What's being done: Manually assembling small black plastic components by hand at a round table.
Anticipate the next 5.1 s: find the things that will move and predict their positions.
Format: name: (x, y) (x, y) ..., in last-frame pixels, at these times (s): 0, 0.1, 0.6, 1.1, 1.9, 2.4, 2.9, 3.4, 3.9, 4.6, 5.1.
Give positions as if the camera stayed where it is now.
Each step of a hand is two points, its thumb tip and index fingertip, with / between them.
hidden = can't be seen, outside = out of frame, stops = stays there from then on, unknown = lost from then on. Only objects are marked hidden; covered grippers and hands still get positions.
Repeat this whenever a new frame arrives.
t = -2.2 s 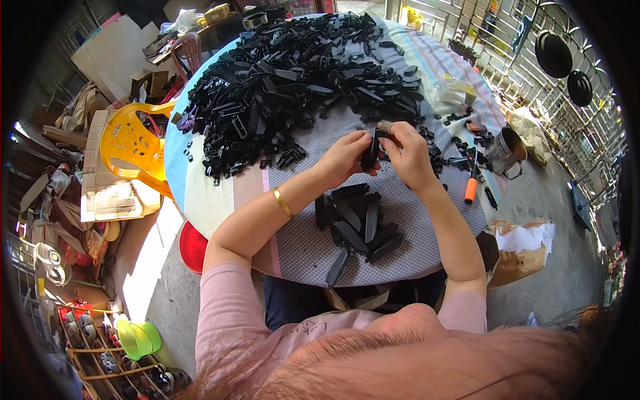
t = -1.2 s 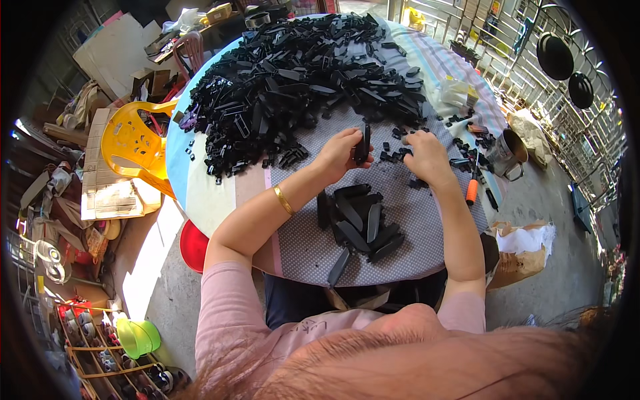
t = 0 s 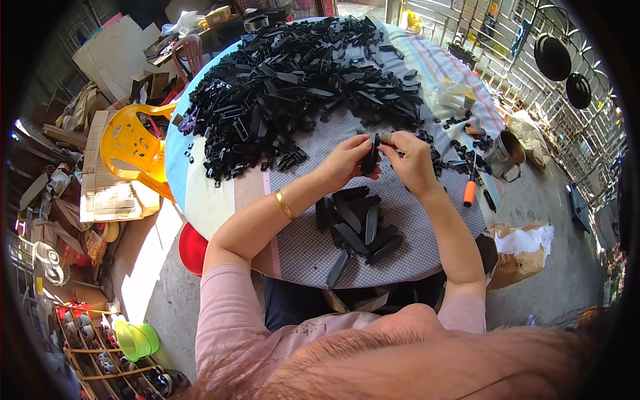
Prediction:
long black plastic shell: hidden hidden hidden hidden hidden hidden (329, 126) (357, 141) (372, 159) stops
left hand: (368, 141)/(379, 142) (368, 141)/(379, 142) (372, 146)/(373, 149) (372, 150)/(371, 149) (373, 153)/(373, 161) (327, 149)/(321, 141) (329, 136)/(320, 121) (360, 146)/(359, 134) (372, 153)/(378, 147) (367, 159)/(363, 164) (368, 158)/(364, 160)
right hand: (382, 145)/(386, 140) (383, 145)/(386, 140) (383, 151)/(388, 152) (376, 163)/(382, 163) (377, 166)/(375, 148) (394, 167)/(398, 162) (384, 147)/(381, 141) (374, 154)/(375, 146) (382, 149)/(389, 147) (373, 167)/(379, 168) (371, 168)/(377, 169)

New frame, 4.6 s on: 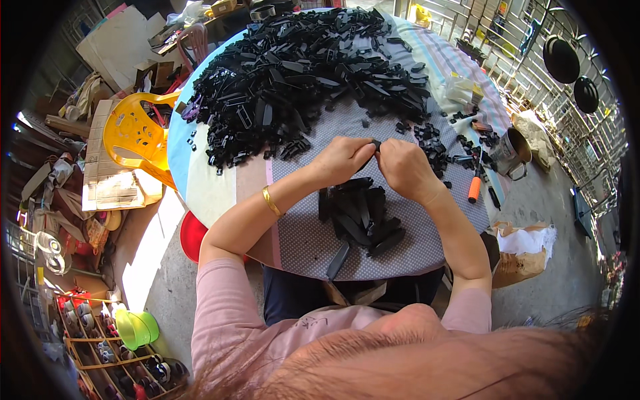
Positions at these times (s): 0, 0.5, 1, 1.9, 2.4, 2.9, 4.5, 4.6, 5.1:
long black plastic shell: (374, 148) (373, 148) (354, 142) (361, 145) (361, 147) (360, 137) (363, 138) (362, 151) (366, 152)
left hand: (372, 150)/(368, 155) (373, 148)/(369, 151) (355, 124)/(367, 138) (354, 129)/(368, 133) (362, 133)/(366, 139) (365, 136)/(355, 132) (370, 143)/(371, 140) (364, 139)/(371, 141) (367, 140)/(378, 140)
right hand: (378, 159)/(384, 160) (376, 159)/(382, 161) (425, 133)/(427, 125) (380, 142)/(380, 137) (371, 151)/(379, 150) (367, 165)/(372, 163) (379, 140)/(381, 136) (379, 139)/(382, 137) (379, 144)/(384, 144)

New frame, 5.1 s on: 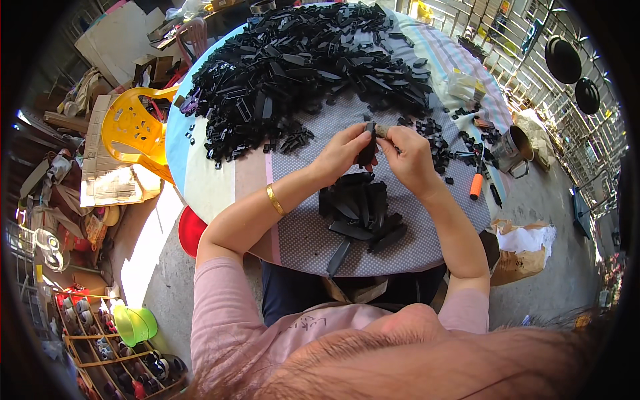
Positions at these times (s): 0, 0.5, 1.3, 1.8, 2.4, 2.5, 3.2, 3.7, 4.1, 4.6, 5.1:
long black plastic shell: (367, 146) (370, 149) (358, 138) (364, 206) hidden hidden hidden hidden hidden hidden hidden
long black plastic shell: hidden hidden hidden hidden hidden (287, 102) (370, 142) (370, 147) (376, 138) (376, 142) (358, 144)
left hand: (368, 134)/(379, 134) (371, 141)/(367, 147) (369, 132)/(372, 143) (361, 223)/(368, 197) (267, 111)/(262, 104) (283, 112)/(278, 105) (377, 141)/(380, 140) (366, 133)/(371, 145) (371, 135)/(368, 144) (372, 138)/(365, 146) (368, 127)/(370, 143)
right hand: (381, 139)/(385, 138) (379, 154)/(383, 153) (422, 121)/(423, 117) (398, 130)/(400, 126) (395, 141)/(398, 136) (387, 138)/(391, 133) (385, 131)/(387, 126) (379, 138)/(386, 136) (383, 142)/(389, 143) (374, 151)/(382, 151) (391, 133)/(395, 133)

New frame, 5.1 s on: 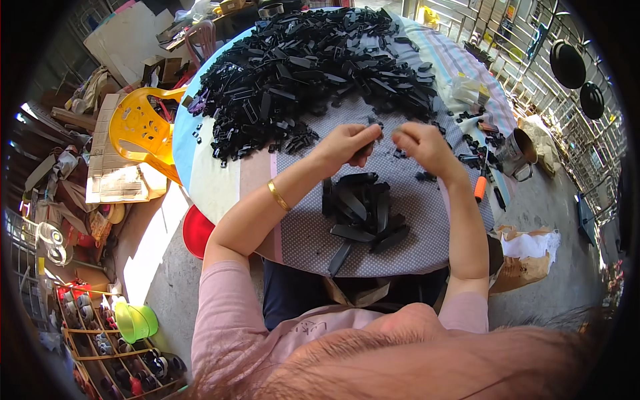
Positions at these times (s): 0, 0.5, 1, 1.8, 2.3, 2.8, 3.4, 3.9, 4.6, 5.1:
long black plastic shell: (366, 145) (353, 135) (366, 142) (370, 153) (367, 154) (369, 154) (375, 160) (375, 156) (365, 141) (367, 144)
handful of small black plastic clips: (301, 140) (301, 140) (301, 140) (301, 140) (301, 140) (301, 140) (296, 142) (382, 128) hidden hidden
left hand: (375, 129)/(378, 144) (354, 120)/(365, 131) (370, 143)/(367, 148) (379, 159)/(375, 156) (376, 160)/(373, 156) (379, 160)/(373, 156) (381, 167)/(378, 157) (384, 165)/(378, 158) (355, 127)/(370, 131) (362, 129)/(368, 134)
right hand: (398, 135)/(402, 135) (395, 129)/(394, 121) (411, 105)/(408, 102) (453, 121)/(455, 115) (426, 140)/(423, 132) (447, 168)/(448, 156) (312, 139)/(298, 135) (376, 129)/(370, 119) (381, 126)/(376, 124) (374, 137)/(373, 138)

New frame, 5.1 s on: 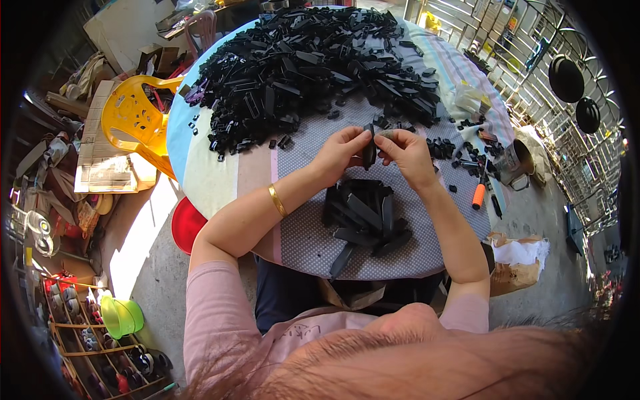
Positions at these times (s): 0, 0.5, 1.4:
long black plastic shell: (369, 146) (365, 144) (359, 133)
left hand: (365, 131)/(370, 136) (360, 127)/(365, 138) (365, 124)/(356, 124)
right hand: (376, 139)/(375, 140) (380, 143)/(378, 136) (369, 165)/(370, 158)

